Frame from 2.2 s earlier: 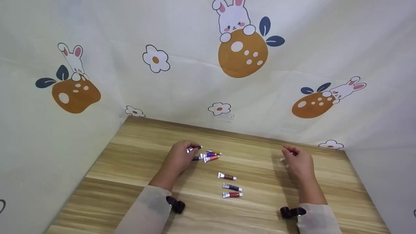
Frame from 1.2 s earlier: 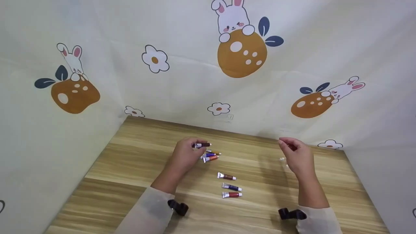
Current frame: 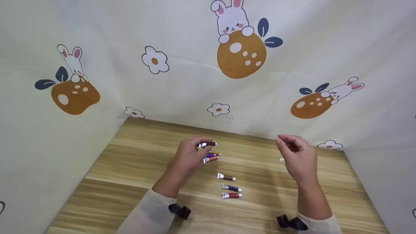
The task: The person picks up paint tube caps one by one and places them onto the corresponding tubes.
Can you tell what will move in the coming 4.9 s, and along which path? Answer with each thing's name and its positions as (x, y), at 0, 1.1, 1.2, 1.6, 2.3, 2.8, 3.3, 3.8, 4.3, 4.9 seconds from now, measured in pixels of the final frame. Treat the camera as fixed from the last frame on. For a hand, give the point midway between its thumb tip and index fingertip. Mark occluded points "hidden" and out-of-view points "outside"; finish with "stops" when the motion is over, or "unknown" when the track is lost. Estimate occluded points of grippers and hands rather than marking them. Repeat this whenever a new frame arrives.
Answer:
dark brown paint tube: (207, 144) (220, 147) (222, 148) (226, 151) (233, 158) (237, 162) (238, 164) (238, 164) (238, 165) (240, 167)
small white tube cap: (278, 137) (273, 144) (271, 145) (267, 151) (262, 158) (258, 162) (254, 163) (251, 165) (250, 165) (252, 169)
left hand: (210, 147) (223, 150) (224, 150) (227, 153) (235, 161) (239, 167) (240, 169) (241, 169) stops
right hand: (275, 140) (269, 147) (269, 149) (264, 155) (260, 162) (255, 166) (252, 167) stops

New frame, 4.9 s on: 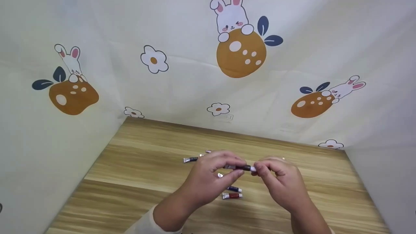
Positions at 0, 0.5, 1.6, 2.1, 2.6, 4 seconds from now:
small white tube cap: (253, 169) (252, 167) hidden (253, 167) (252, 167) (244, 161)
left hand: (243, 172) (242, 170) (241, 169) (243, 170) (243, 171) (232, 163)
right hand: (252, 169) (254, 163) (247, 173) (247, 170) (248, 172) (255, 154)

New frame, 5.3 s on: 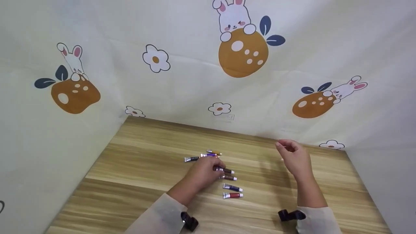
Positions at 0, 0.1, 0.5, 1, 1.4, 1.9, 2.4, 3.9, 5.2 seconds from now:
dark blue-green paint tube: (192, 159) (192, 159) (192, 159) (192, 159) (192, 159) hidden hidden (195, 157) (201, 149)
small white tube cap: hidden hidden hidden hidden (289, 164) (288, 163) (287, 163) (286, 162) (283, 158)
left hand: (222, 173) (221, 174) (220, 176) (220, 177) (221, 176) (211, 162) (199, 154) (195, 162) (202, 151)
right hand: (275, 145) (276, 146) (279, 148) (283, 153) (282, 162) (283, 166) (283, 167) (283, 165) (281, 162)

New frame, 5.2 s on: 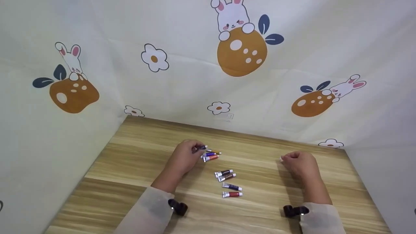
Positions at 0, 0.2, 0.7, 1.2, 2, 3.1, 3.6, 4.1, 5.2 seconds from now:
dark blue-green paint tube: (200, 148) (202, 147) (203, 143) (207, 141) (217, 142) (227, 149) (231, 153) (235, 157) (240, 163)
small white tube cap: (282, 157) (282, 155) (283, 144) (282, 138) (280, 137) (275, 148) (269, 154) (260, 160) (250, 163)
left hand: (202, 151) (203, 150) (205, 146) (210, 143) (219, 144) (230, 151) (234, 156) (238, 160) (243, 166)
right hand: (280, 161) (281, 158) (280, 147) (279, 142) (278, 139) (272, 151) (266, 157) (257, 163) (247, 167)

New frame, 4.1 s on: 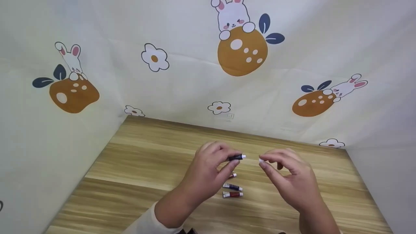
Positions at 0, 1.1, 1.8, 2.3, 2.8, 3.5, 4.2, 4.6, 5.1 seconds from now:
dark blue-green paint tube: (236, 157) (240, 163) (242, 167) (241, 164) (239, 161) (241, 164) (242, 158) (236, 156) (227, 155)
small white tube cap: (261, 160) (250, 163) (252, 167) (251, 163) (248, 160) (250, 164) (252, 156) (245, 154) (235, 153)
left hand: (238, 160) (243, 166) (246, 170) (245, 168) (242, 164) (244, 167) (240, 161) (234, 159) (225, 158)
right hand: (257, 163) (248, 167) (253, 171) (255, 158) (249, 165) (247, 167) (249, 159) (252, 153) (259, 145)

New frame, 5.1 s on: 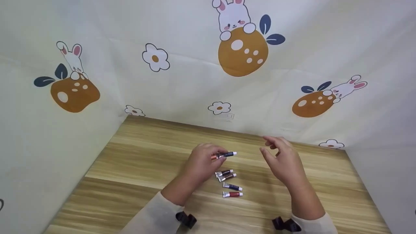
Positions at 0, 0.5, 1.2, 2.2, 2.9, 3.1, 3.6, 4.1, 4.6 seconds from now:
dark blue-green paint tube: (227, 155) (225, 162) (224, 168) (224, 170) stops
small white tube cap: (235, 153) (232, 161) (231, 168) stops
left hand: (225, 158) (221, 166) (219, 172) (219, 173) (218, 174) (218, 173) (211, 165) (207, 161) (208, 159)
right hand: (259, 145) (264, 146) (277, 143) (279, 157) (278, 161) stops

